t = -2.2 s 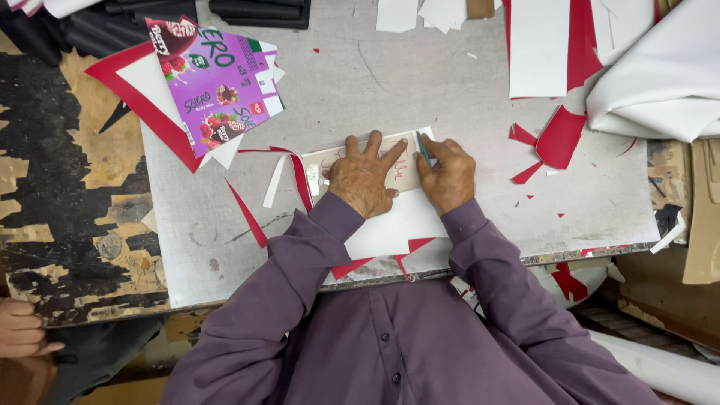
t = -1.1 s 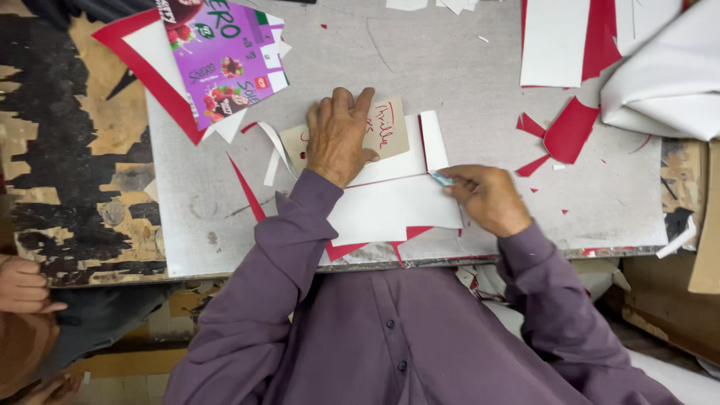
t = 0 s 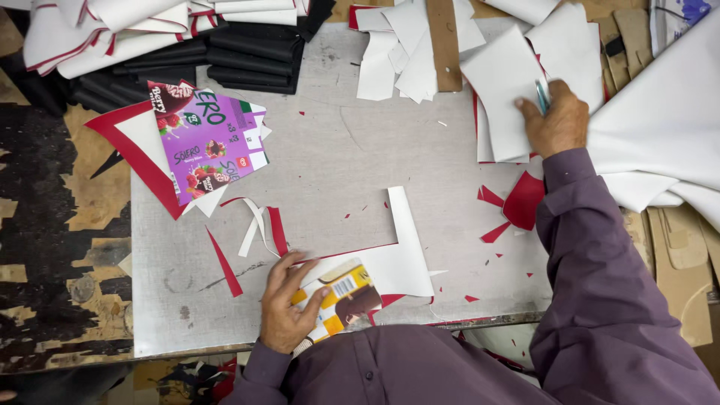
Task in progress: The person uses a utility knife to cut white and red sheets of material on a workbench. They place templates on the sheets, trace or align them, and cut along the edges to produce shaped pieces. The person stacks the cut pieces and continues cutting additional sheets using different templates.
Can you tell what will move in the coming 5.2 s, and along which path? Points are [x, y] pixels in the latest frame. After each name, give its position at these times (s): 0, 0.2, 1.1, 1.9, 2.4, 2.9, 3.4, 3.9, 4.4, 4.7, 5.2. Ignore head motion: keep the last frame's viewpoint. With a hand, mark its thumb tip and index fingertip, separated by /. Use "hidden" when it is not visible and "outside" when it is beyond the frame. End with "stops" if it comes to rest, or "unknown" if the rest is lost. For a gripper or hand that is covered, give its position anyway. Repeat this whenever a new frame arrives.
teal utility knife: [542, 97] [550, 121] [435, 246] [421, 236] [497, 234] [491, 231] [475, 204] [462, 82] [501, 75] [427, 248] [449, 249]
yellow and brown carton template: [334, 300] [300, 305] [273, 277] [260, 308] stops
rectangular white cut piece: [506, 90] [519, 107] hidden [524, 116] stops
small white sheet with red backing: [388, 268] [388, 268] [358, 283] [374, 194] [373, 206] [387, 231] [398, 228] [387, 217] [390, 220] [401, 202] [401, 202]
brown cardboard strip template: [444, 43] [444, 43] [444, 43] [444, 43] [444, 43] [444, 43] [444, 43] [444, 43] [477, 83] [379, 218] [391, 222]
left hand: [322, 296]/[312, 268] [246, 324]/[233, 302] [291, 317]/[240, 259] [379, 213]/[372, 190] [331, 197]/[319, 177] [324, 294]/[304, 216] [351, 228]/[334, 209] [349, 232]/[349, 222] [350, 236]/[352, 221] [351, 242]/[342, 212] [352, 249]/[345, 225]
right hand: [516, 97]/[536, 90] [523, 132]/[548, 122] [405, 258]/[417, 242] [419, 272]/[403, 204] [467, 228]/[464, 210] [452, 235]/[464, 235] [444, 221]/[454, 195] [431, 103]/[463, 77] [489, 85]/[483, 82] [437, 229]/[417, 208] [428, 242]/[431, 225]

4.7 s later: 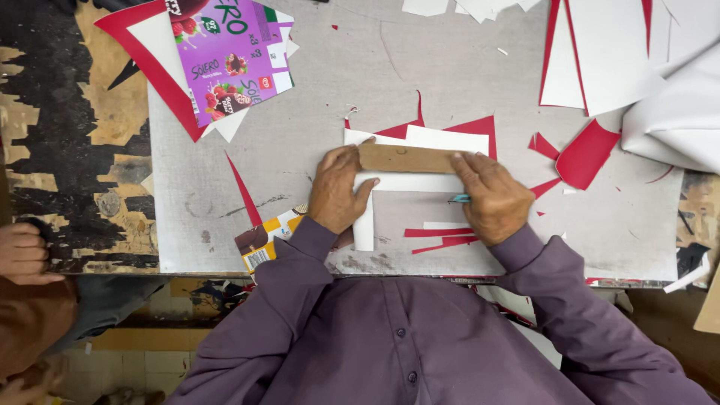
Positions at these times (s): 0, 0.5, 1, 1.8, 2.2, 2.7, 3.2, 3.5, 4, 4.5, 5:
teal utility knife: [461, 198] [485, 201] [486, 200] [484, 99] [388, 122] [393, 147] [551, 159] [537, 161] [515, 163] [493, 166] [506, 131]
small white sheet with red backing: [414, 169] [414, 169] [414, 169] [414, 169] [414, 169] [414, 169] [414, 169] [414, 169] [414, 169] [414, 169] [445, 139]
brown cardboard strip template: [412, 160] [424, 166] [426, 170] [427, 170] [427, 170] [427, 170] [427, 170] [427, 170] [427, 170] [427, 170] [454, 175]
left hand: [377, 183]/[371, 149] [378, 191]/[373, 164] [382, 190]/[383, 171] [465, 264]/[452, 184] [474, 266]/[454, 184] [466, 268]/[450, 191] [437, 224]/[436, 177] [406, 161]/[431, 164] [397, 162]/[437, 166] [429, 179]/[439, 165] [434, 191]/[460, 183]
right hand: [476, 178]/[458, 151] [462, 191]/[469, 173] [466, 188]/[514, 152] [483, 122]/[471, 103] [391, 180]/[372, 180] [407, 141]/[392, 135] [560, 165]/[544, 157] [425, 194]/[412, 187] [530, 206]/[512, 188] [487, 177]/[491, 160] [481, 148]/[502, 118]

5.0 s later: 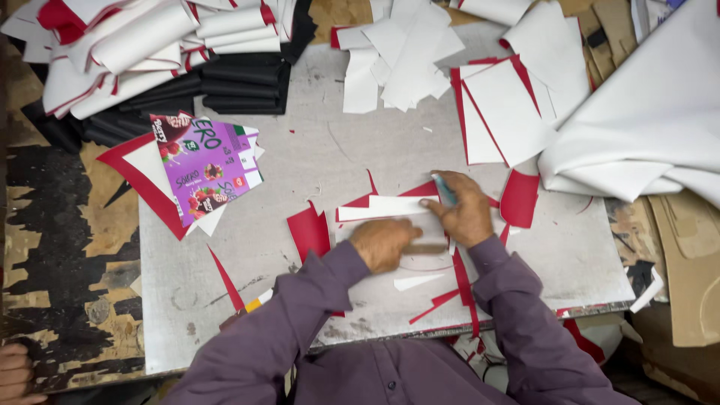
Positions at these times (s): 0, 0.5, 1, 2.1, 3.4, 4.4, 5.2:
teal utility knife: [444, 191] [416, 202] [502, 337] [421, 208] [470, 293] hidden [572, 81]
yellow and brown carton template: [254, 304] [254, 304] [254, 304] [254, 304] [268, 205] [291, 172] [291, 172]
small white sheet with red backing: [391, 206] [380, 209] [485, 347] hidden hidden hidden hidden
brown cardboard strip template: [411, 234] [374, 56] [367, 81] stops
narrow white cut strip with red backing: [411, 243] [387, 62] [378, 90] stops
notched red and white offcut: [309, 234] [309, 234] [250, 272] [337, 244] hidden hidden hidden
large white sheet with red backing: [641, 124] [641, 124] [641, 124] [641, 124] [641, 124] [684, 209] [438, 229]
left hand: [396, 251]/[418, 240] [388, 61]/[359, 26] [302, 268]/[262, 235] [332, 244]/[323, 219] [261, 211]/[251, 198] [400, 185]/[389, 124] [344, 253]/[302, 216]
right hand: [428, 208]/[438, 181] [405, 211]/[413, 194] [495, 339]/[483, 316] [395, 232]/[403, 195] [463, 308]/[461, 295] [661, 235]/[679, 226] [518, 100]/[567, 62]

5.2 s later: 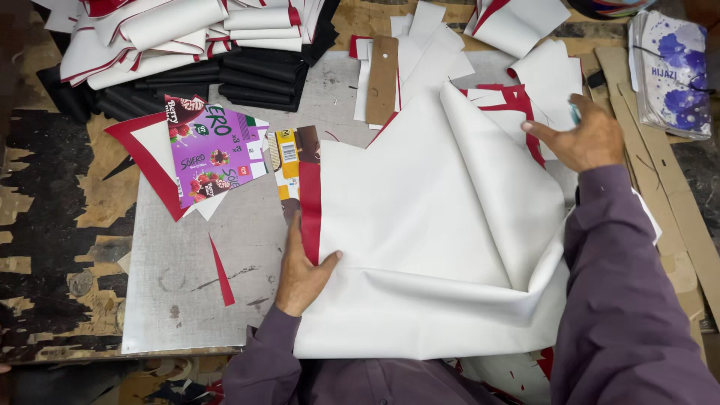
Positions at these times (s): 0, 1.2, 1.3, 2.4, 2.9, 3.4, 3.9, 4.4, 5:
teal utility knife: [575, 114] [597, 390] outside [569, 231] [541, 239] [539, 240] [512, 207] [547, 241] [584, 275]
large white sheet with red backing: [433, 242] [486, 384] [423, 394] [387, 264] [391, 268] [390, 269] [368, 270] [374, 272] [383, 273]
left hand: [339, 255]/[301, 213] [388, 382]/[397, 376] outside/[352, 394] [250, 287]/[209, 273] [232, 279]/[206, 275] [234, 264]/[209, 266] [237, 265]/[205, 260] [218, 268]/[204, 273] [184, 284]/[177, 281]
right hand: [522, 126]/[571, 96] outside outside [529, 234]/[548, 228] [533, 240]/[546, 239] [528, 245]/[550, 232] [472, 215]/[478, 182] [511, 239]/[535, 225] [546, 238]/[554, 238]

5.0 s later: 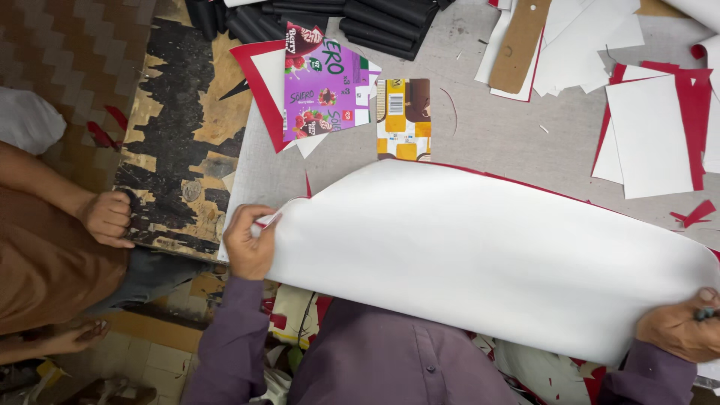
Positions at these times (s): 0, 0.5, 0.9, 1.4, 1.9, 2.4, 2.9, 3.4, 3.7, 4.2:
teal utility knife: [705, 314] [642, 241] [650, 242] [660, 245] [671, 247] stops
yellow and brown carton template: [404, 119] [404, 119] [404, 119] [404, 119] [404, 119] [420, 114] [511, 73] stops
large white sheet with red backing: [478, 253] [429, 243] [433, 234] stops
purple Solero carton template: [326, 84] [326, 84] [326, 84] [326, 84] [326, 84] [326, 84] [308, 70] [531, 267] [570, 253] [573, 246]
left hand: [276, 214]/[271, 209] [272, 205]/[261, 204] [341, 208]/[315, 178] [411, 233]/[404, 200] [401, 178]/[372, 134] [378, 145]/[352, 116] [293, 97]/[287, 83] [460, 293]/[480, 262] [521, 263]/[529, 212] [538, 248]/[565, 194]
right hand: [673, 261]/[684, 264] [627, 229]/[659, 222] [641, 140]/[677, 131] [687, 113]/outside [466, 152]/[475, 109] [430, 99]/[433, 67] [487, 179]/[509, 139] [560, 279]/[593, 247] [603, 260]/[620, 245] [601, 318]/[615, 297]

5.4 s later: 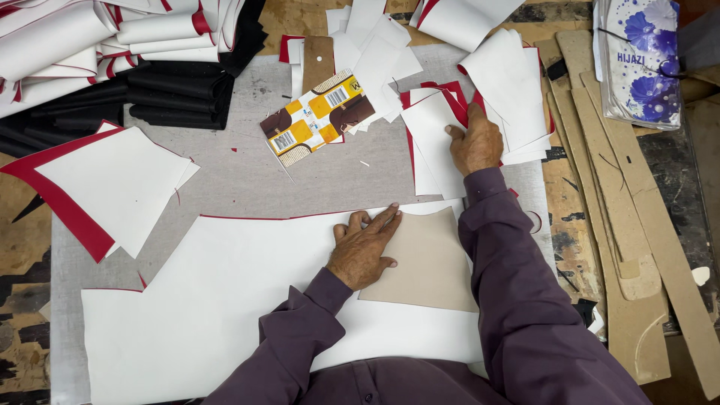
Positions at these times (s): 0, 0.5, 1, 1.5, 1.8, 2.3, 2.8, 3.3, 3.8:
teal utility knife: [498, 234] [498, 234] [498, 234] [498, 234] [498, 234] [498, 234] [488, 233] [474, 313] [472, 327]
left hand: [394, 269]/[396, 217] [394, 270]/[398, 218] [399, 265]/[403, 219] [402, 264]/[404, 217] [402, 263]/[405, 218] [401, 264]/[424, 236] [455, 303]/[465, 243] [455, 308]/[447, 229] [455, 309]/[450, 231]
right hand: [448, 128]/[470, 107] [474, 265]/[475, 255] [474, 308]/[473, 296] [474, 307]/[473, 294] [471, 307]/[471, 293] [468, 307]/[467, 290] [499, 258]/[499, 240] [475, 306]/[477, 286] [470, 316]/[472, 301]

